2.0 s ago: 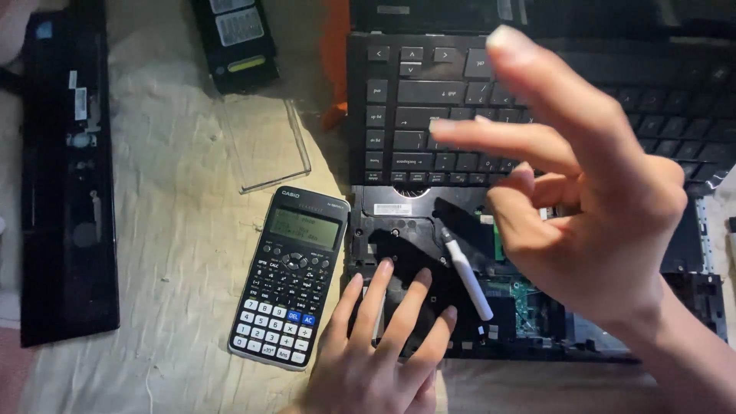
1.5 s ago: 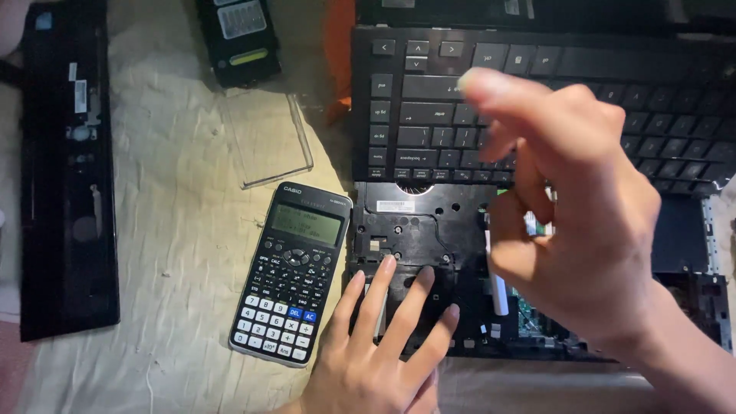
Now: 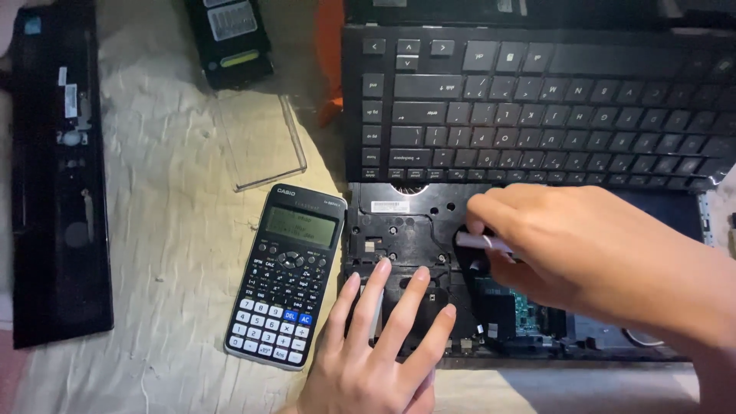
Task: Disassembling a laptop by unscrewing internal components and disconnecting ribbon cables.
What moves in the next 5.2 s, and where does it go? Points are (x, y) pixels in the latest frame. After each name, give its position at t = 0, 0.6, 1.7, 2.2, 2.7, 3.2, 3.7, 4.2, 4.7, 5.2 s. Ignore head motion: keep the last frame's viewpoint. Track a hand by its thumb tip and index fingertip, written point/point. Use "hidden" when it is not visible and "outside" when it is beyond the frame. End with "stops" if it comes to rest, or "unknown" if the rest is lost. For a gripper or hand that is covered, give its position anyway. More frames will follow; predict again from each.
small white screwdriver: (483, 243) (417, 248) hidden hidden hidden hidden (437, 244) (458, 239) (481, 233) (453, 257)
right hand: (492, 262)/(509, 253) (424, 273)/(420, 256) (389, 254)/(436, 272) (410, 270)/(400, 262) (405, 268)/(426, 267) (459, 260)/(439, 246) (454, 253)/(420, 223) (452, 248)/(434, 228) (454, 230)/(443, 218) (471, 263)/(483, 270)

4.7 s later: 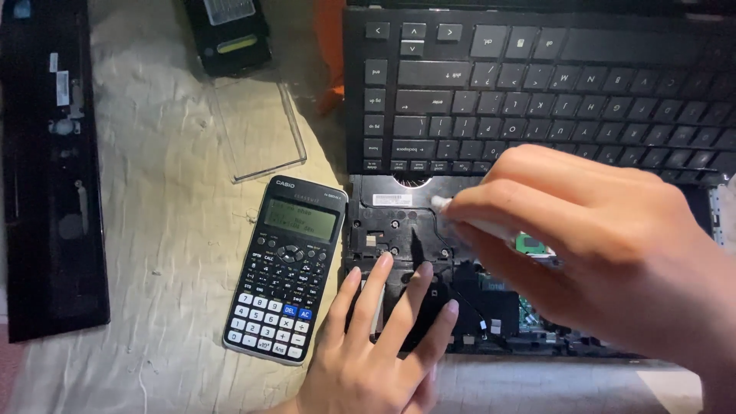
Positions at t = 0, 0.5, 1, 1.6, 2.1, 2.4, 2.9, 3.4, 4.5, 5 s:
small white screwdriver: (489, 228) (458, 252) (459, 248) hidden hidden hidden hidden hidden hidden hidden
right hand: (462, 225)/(451, 212) (477, 259)/(490, 266) (482, 242)/(505, 255) (448, 244)/(507, 268) (452, 257)/(450, 249) (442, 257)/(447, 249) (473, 250)/(452, 249) (440, 253)/(418, 238) (461, 247)/(414, 244) (446, 255)/(407, 242)

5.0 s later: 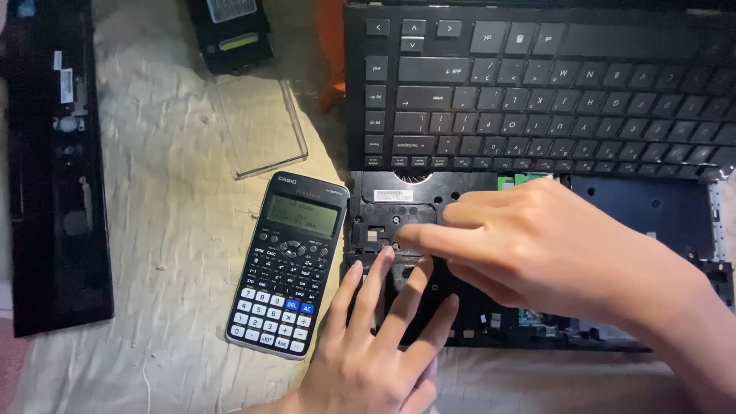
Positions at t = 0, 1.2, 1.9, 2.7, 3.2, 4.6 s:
right hand: (446, 251)/(408, 238) (451, 254)/(442, 243) (467, 266)/(408, 212) (449, 260)/(416, 226) (450, 255)/(434, 240) (457, 261)/(431, 246)

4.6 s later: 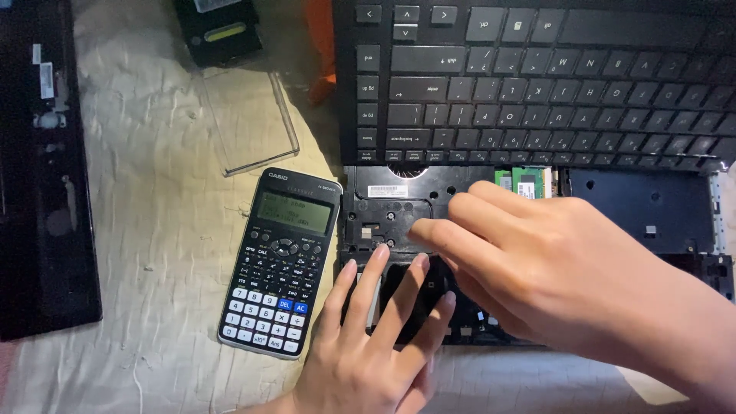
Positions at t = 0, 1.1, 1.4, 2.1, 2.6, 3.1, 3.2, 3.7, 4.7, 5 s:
right hand: (455, 255)/(428, 239) (458, 261)/(423, 240) (452, 261)/(436, 238) (448, 261)/(452, 241) (457, 260)/(460, 252) (468, 272)/(440, 250) (475, 268)/(447, 247) (464, 270)/(482, 262) (538, 271)/(483, 244) (535, 282)/(483, 247)

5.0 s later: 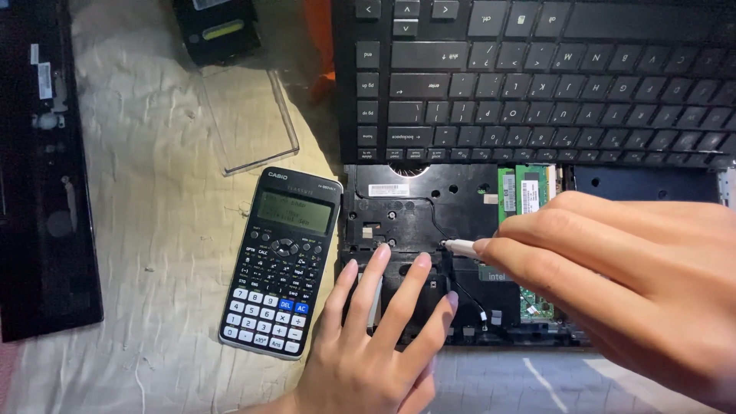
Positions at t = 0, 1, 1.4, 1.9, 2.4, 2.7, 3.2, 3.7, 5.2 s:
left hand: (424, 349)/(449, 300) (428, 352)/(458, 293) (428, 356)/(452, 306) (435, 346)/(460, 292) (426, 351)/(454, 297) (433, 343)/(453, 294) (455, 287)/(442, 260) (479, 275)/(465, 251) (446, 246)/(478, 239)
right hand: (540, 280)/(486, 244) (490, 256)/(500, 267) (433, 249)/(545, 273) (437, 260)/(467, 251) (484, 257)/(498, 280) (426, 237)/(514, 267) (472, 265)/(472, 248) (459, 291)/(458, 229) (517, 247)/(524, 301)

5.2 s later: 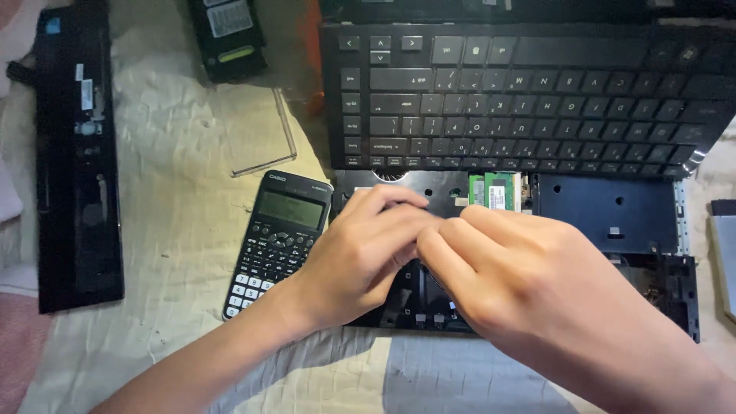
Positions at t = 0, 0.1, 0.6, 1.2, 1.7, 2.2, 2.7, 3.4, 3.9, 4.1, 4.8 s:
small white screwdriver: hidden hidden hidden hidden hidden (395, 234) hidden hidden hidden hidden (366, 236)
left hand: (413, 241)/(440, 236) (426, 247)/(439, 228) (419, 240)/(421, 237) (343, 217)/(349, 167) (339, 226)/(348, 181) (341, 211)/(375, 197) (346, 225)/(369, 220) (345, 248)/(376, 226) (347, 246)/(368, 226) (369, 252)/(361, 234) (375, 239)/(377, 250)
right hand: (466, 241)/(470, 285) (463, 231)/(468, 272) (462, 241)/(457, 264) (466, 269)/(453, 271) (458, 267)/(449, 269) (409, 234)/(422, 245) (372, 235)/(375, 229) (377, 236)/(381, 235) (367, 249)/(380, 257) (372, 232)/(393, 242) (391, 235)/(390, 236)

